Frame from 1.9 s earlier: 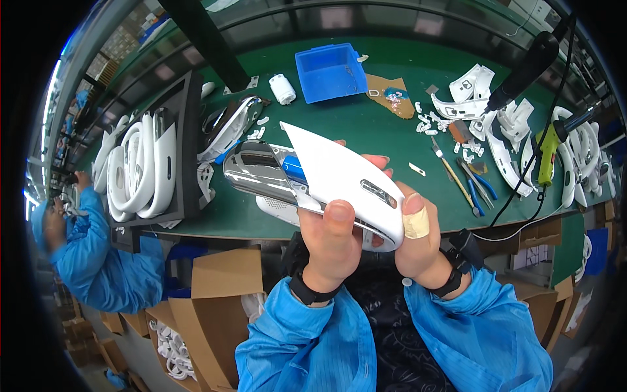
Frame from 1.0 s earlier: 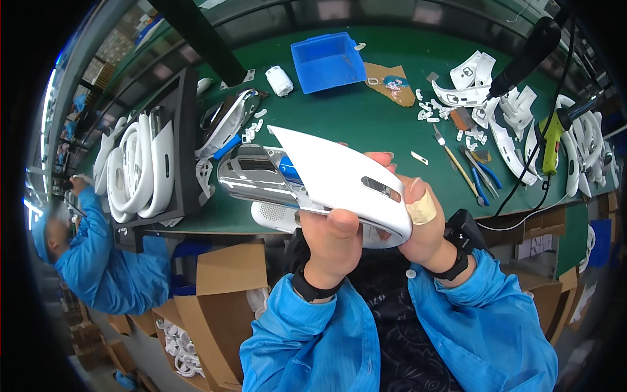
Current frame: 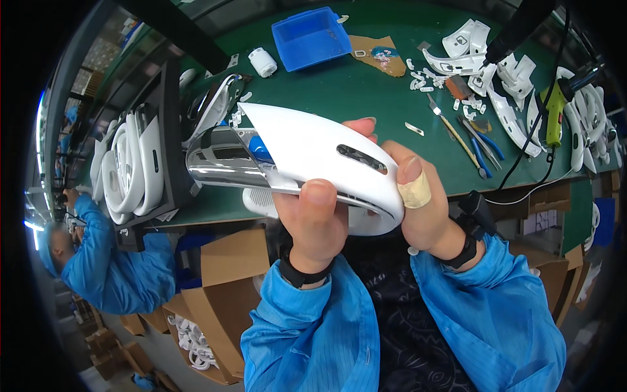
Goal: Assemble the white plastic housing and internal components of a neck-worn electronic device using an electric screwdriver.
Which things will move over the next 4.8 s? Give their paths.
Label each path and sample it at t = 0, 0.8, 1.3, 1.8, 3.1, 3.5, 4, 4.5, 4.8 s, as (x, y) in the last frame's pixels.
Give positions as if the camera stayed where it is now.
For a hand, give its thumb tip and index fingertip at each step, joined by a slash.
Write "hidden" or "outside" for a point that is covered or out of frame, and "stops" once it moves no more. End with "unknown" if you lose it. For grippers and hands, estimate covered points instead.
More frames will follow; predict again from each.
white U-shaped neck device with chrome tip: (269, 174) (276, 181) (277, 181) (301, 161) (281, 132) (300, 135) (310, 138) (292, 143) (291, 140)
curved white plastic cover shell: (325, 155) (328, 156) (327, 156) (340, 118) (368, 157) (384, 170) (391, 183) (381, 182) (378, 180)
left hand: (315, 188)/(319, 114) (336, 195)/(322, 114) (336, 196)/(316, 112) (326, 166)/(304, 108) (346, 128)/(325, 90) (363, 144)/(346, 103) (375, 156)/(353, 112) (361, 154)/(340, 112) (361, 154)/(338, 110)
right hand: (399, 160)/(373, 183) (366, 211)/(381, 144) (369, 204)/(382, 146) (389, 161)/(387, 124) (395, 176)/(388, 157) (420, 183)/(402, 120) (426, 196)/(423, 151) (438, 178)/(429, 147) (416, 205)/(407, 205)

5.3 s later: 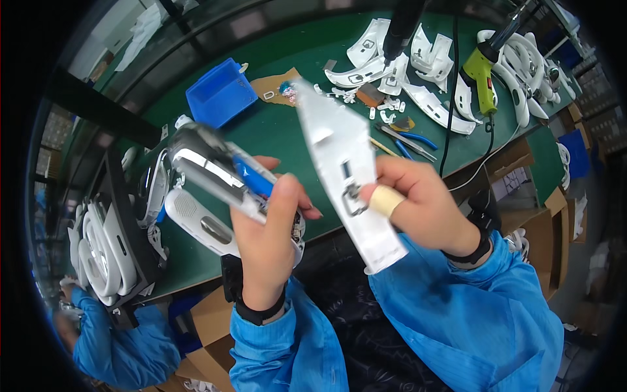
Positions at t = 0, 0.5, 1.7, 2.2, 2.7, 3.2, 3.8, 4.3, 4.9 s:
white U-shaped neck device with chrome tip: (238, 186) (314, 167) (316, 182) stops
curved white plastic cover shell: (347, 176) (370, 172) (281, 242) (299, 248) (309, 259) (306, 261) (307, 252) (306, 261) (291, 257)
slim craft knife with yellowish handle: (384, 149) hidden (363, 150) (339, 237) (351, 257) (346, 273) (340, 279) (330, 277) (327, 263)
left hand: (296, 183)/(276, 162) (329, 184)/(300, 164) (255, 194)/(268, 171) (279, 205)/(276, 180) (294, 224)/(286, 196) (309, 233)/(300, 204) (322, 238)/(311, 211) (303, 229)/(295, 205) (269, 235)/(255, 200)
right hand: (366, 193)/(359, 194) (381, 179)/(372, 183) (375, 158)/(367, 147) (346, 239)/(349, 222) (359, 245)/(349, 246) (364, 253)/(360, 253) (353, 278)/(356, 255) (345, 270)/(350, 247) (338, 267)/(337, 236)

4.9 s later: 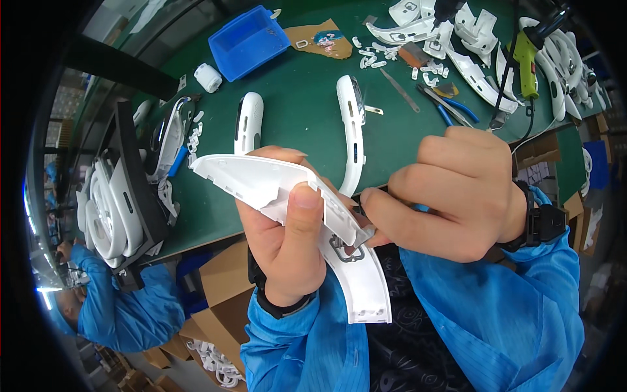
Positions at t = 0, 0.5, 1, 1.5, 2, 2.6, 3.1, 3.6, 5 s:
white U-shaped neck device with chrome tip: (353, 142) (353, 142) (353, 142) (353, 142) (352, 146) (226, 175) (211, 182) (171, 214) (215, 195)
curved white plastic cover shell: (328, 218) (303, 199) (333, 173) (326, 162) (360, 88) (307, 50) (324, 60) (272, 94) (288, 157)
slim craft knife with yellowish handle: (374, 227) (429, 84) (399, 67) (419, 93) stops
left hand: (305, 188)/(289, 145) (273, 174)/(267, 140) (308, 148)/(304, 140) (293, 139)/(278, 128) (373, 156)/(338, 130) (169, 148)/(200, 104) (140, 207)/(166, 95) (158, 298)/(133, 97) (212, 215)/(254, 93)
right hand: (378, 233)/(384, 196) (425, 101)/(426, 91) (400, 76)/(406, 70) (389, 197)/(359, 182) (410, 164)/(412, 105) (378, 181)/(396, 84) (372, 221)/(407, 108) (369, 247)/(418, 142) (388, 159)/(368, 191)

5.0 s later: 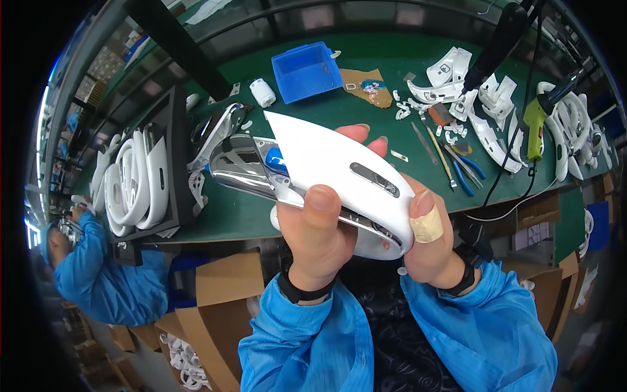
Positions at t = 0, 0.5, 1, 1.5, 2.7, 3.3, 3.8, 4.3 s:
white U-shaped neck device with chrome tip: (284, 186) (280, 197) (282, 198) (293, 202) (313, 230) (317, 225) (307, 222) (293, 233)
curved white plastic cover shell: (345, 173) (337, 185) (335, 184) (329, 189) (295, 241) (299, 235) (297, 241) (279, 245)
left hand: (305, 191)/(326, 121) (293, 213)/(332, 140) (292, 207)/(339, 146) (255, 231)/(315, 127) (265, 226)/(278, 179) (261, 210)/(286, 186) (267, 226)/(288, 198) (228, 206)/(260, 185)
right hand: (413, 190)/(391, 215) (403, 194)/(388, 224) (405, 190)/(372, 213) (391, 200)/(383, 220) (326, 290)/(360, 254) (329, 286)/(366, 257) (322, 273)/(336, 240) (328, 278)/(342, 252)

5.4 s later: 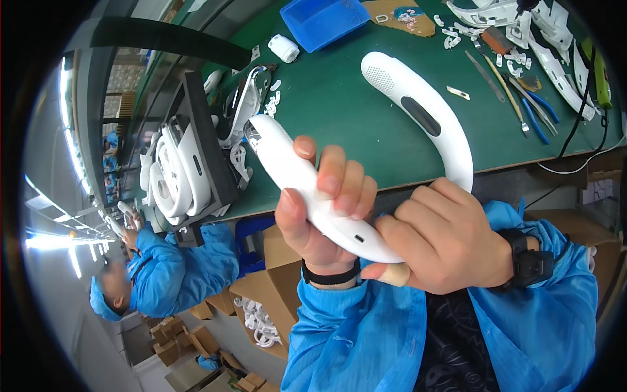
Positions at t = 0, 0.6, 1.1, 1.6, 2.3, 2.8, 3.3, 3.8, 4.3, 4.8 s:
white U-shaped neck device with chrome tip: (328, 211) (355, 165) (355, 160) (418, 124) (348, 254) (347, 262) (361, 269) (340, 218) (336, 200) (314, 206)
curved white plastic cover shell: (318, 218) (379, 150) (379, 142) (454, 90) (391, 220) (391, 229) (406, 229) (351, 190) (321, 193) (292, 212)
left hand: (262, 199)/(293, 145) (279, 81)/(314, 78) (232, 108)/(305, 76) (307, 247)/(272, 86) (378, 304)/(324, 216) (342, 324)/(284, 234) (336, 332)/(296, 238) (262, 311)/(237, 222) (199, 258)/(295, 109) (224, 198)/(286, 124)
right hand: (370, 261)/(396, 227) (427, 188)/(409, 174) (425, 183)/(423, 159) (547, 111)/(484, 161) (389, 256)/(397, 187) (390, 262)/(395, 191) (412, 265)/(407, 200) (403, 237)/(382, 163) (414, 233)/(410, 184) (380, 261)/(380, 232)

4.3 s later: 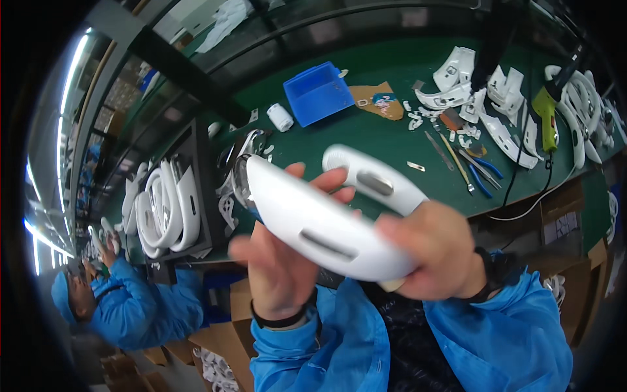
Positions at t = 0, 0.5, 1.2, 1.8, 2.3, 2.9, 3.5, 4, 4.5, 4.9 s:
white U-shaped neck device with chrome tip: (328, 230) (309, 238) (310, 248) (311, 248) (317, 246) (316, 246) (319, 245) (311, 261) (387, 147) (364, 202)
curved white plastic cover shell: (318, 225) (292, 241) (298, 250) (300, 252) (309, 253) (308, 254) (313, 253) (280, 275) (351, 113) (347, 183)
left hand: (230, 256)/(301, 168) (244, 222)/(295, 177) (269, 231)/(295, 198) (278, 234)/(307, 205) (281, 237)/(301, 205) (267, 244)/(291, 209) (278, 246)/(298, 208) (226, 275)/(239, 234) (316, 329)/(337, 213) (383, 172)/(370, 126)
right hand: (381, 258)/(378, 215) (355, 287)/(356, 261) (368, 272)/(363, 265) (371, 277)/(368, 270) (332, 283)/(349, 247) (327, 279)/(351, 250) (327, 277)/(355, 249) (427, 147)/(430, 110) (402, 141)/(376, 112) (368, 169)/(341, 147)

